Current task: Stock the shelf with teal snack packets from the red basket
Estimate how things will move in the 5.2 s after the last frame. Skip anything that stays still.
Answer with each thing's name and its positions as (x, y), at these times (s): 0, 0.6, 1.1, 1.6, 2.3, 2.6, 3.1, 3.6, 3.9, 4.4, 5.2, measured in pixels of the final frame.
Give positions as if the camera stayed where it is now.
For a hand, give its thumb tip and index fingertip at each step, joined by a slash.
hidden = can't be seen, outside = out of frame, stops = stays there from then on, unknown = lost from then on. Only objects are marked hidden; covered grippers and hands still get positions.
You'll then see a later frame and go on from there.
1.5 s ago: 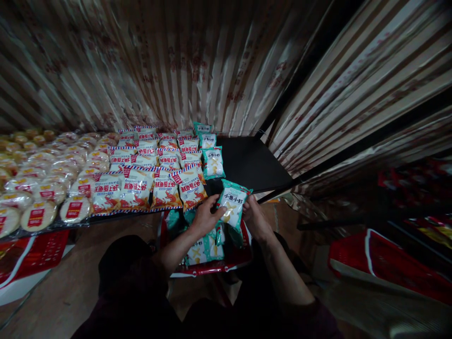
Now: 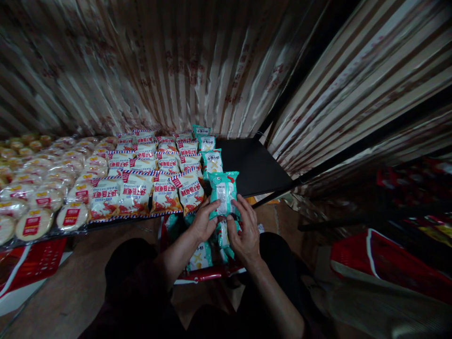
teal snack packet: (222, 193) (225, 191) (236, 190) (240, 181) (222, 174) (219, 175) (220, 174) (217, 174) stops
left hand: (221, 202)/(222, 195) (224, 202)/(224, 193) (224, 203)/(226, 188) (238, 210)/(236, 190) (227, 199)/(223, 182) (226, 200)/(221, 183) (219, 201)/(225, 184) stops
right hand: (231, 218)/(232, 200) (234, 215)/(235, 199) (228, 214)/(239, 196) (240, 196)/(251, 183) (226, 180)/(230, 172) (225, 181)/(226, 173) (230, 175)/(229, 168) (226, 164)/(221, 160) (225, 164)/(220, 161) (232, 168)/(229, 163) (225, 173)/(223, 168)

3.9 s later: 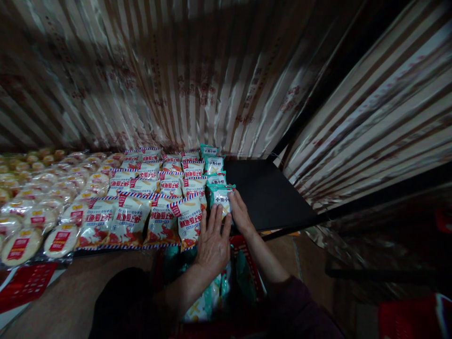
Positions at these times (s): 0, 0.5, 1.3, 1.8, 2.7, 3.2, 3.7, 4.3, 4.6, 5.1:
teal snack packet: hidden hidden hidden hidden (228, 264) (227, 265) (235, 274) (237, 293) (239, 293) (242, 283)
left hand: (227, 237)/(230, 214) (224, 237)/(229, 215) (225, 239)/(228, 217) (234, 273)/(243, 257) (245, 293)/(236, 270) (239, 288)/(229, 268) (240, 287)/(228, 269) (236, 285)/(229, 270) (234, 283)/(225, 265) (248, 309)/(232, 271)
right hand: (232, 193)/(226, 186) (240, 198)/(237, 189) (232, 203)/(230, 194) (253, 250)/(252, 235) (240, 270)/(238, 257) (242, 274)/(238, 262) (242, 285)/(247, 263) (248, 289)/(242, 273) (249, 288)/(244, 274) (260, 290)/(248, 266)

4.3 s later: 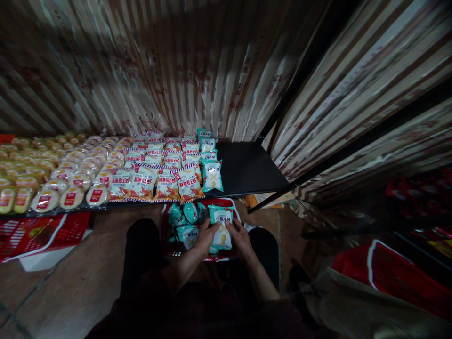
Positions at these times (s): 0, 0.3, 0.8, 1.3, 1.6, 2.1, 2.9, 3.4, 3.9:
teal snack packet: (221, 227) (222, 226) (223, 217) (221, 226) (221, 226) (222, 223) (232, 218) (235, 207) (243, 187)
left hand: (220, 222)/(217, 217) (219, 220)/(214, 213) (225, 230)/(217, 213) (226, 224)/(220, 213) (220, 223)/(220, 217) (217, 220)/(221, 217) (221, 217)/(223, 211) (230, 214)/(230, 205) (241, 196)/(241, 187)
right hand: (227, 221)/(226, 217) (227, 219)/(227, 217) (232, 217)/(229, 210) (239, 221)/(229, 213) (237, 222)/(229, 214) (233, 224)/(227, 218) (228, 226)/(234, 208) (238, 215)/(243, 201) (244, 194)/(244, 189)

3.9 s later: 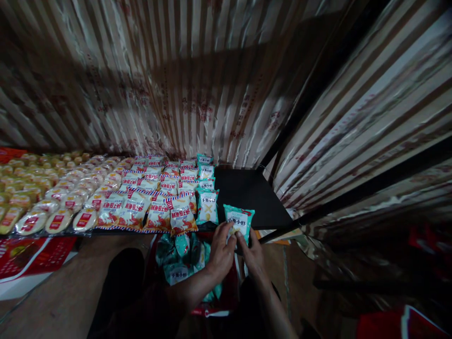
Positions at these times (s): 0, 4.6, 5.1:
teal snack packet: (238, 225) (222, 164) (220, 168)
left hand: (234, 237)/(236, 225) (229, 171)/(229, 163) unknown

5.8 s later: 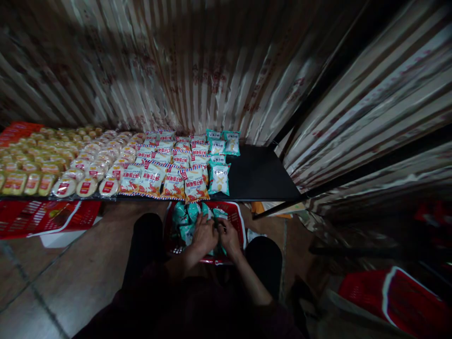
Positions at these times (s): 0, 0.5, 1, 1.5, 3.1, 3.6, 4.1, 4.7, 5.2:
teal snack packet: hidden (195, 243) (206, 232) (210, 227) (211, 215) (213, 217) (234, 221) (257, 201) (254, 186)
left hand: (215, 229)/(216, 223) (189, 232)/(193, 228) (202, 224)/(199, 224) (211, 225)/(208, 223) (214, 216)/(214, 212) (212, 209)/(215, 210) (240, 217)/(235, 210) (245, 215)/(247, 198) (246, 199)/(248, 185)
right hand: (220, 225)/(216, 219) (201, 238)/(203, 237) (215, 224)/(214, 227) (215, 229)/(214, 225) (218, 238)/(219, 219) (215, 239)/(224, 218) (236, 239)/(236, 219) (264, 213)/(260, 205) (265, 194)/(258, 191)

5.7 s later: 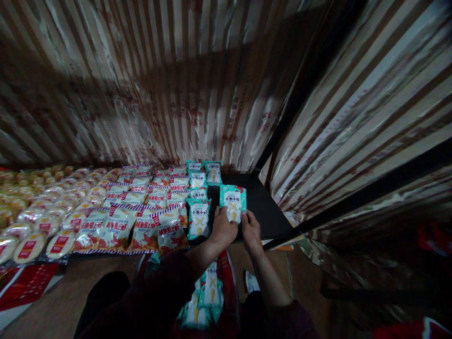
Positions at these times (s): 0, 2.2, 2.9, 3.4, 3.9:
teal snack packet: (232, 202) (216, 179) (216, 180) (217, 181) (216, 184)
left hand: (235, 225)/(230, 207) (226, 190)/(221, 183) (226, 189)/(223, 185) (232, 193)/(230, 195) (234, 214)/(233, 222)
right hand: (243, 211)/(240, 209) (222, 172)/(220, 172) (224, 173)/(226, 171) (229, 187)/(229, 184) (231, 212)/(227, 208)

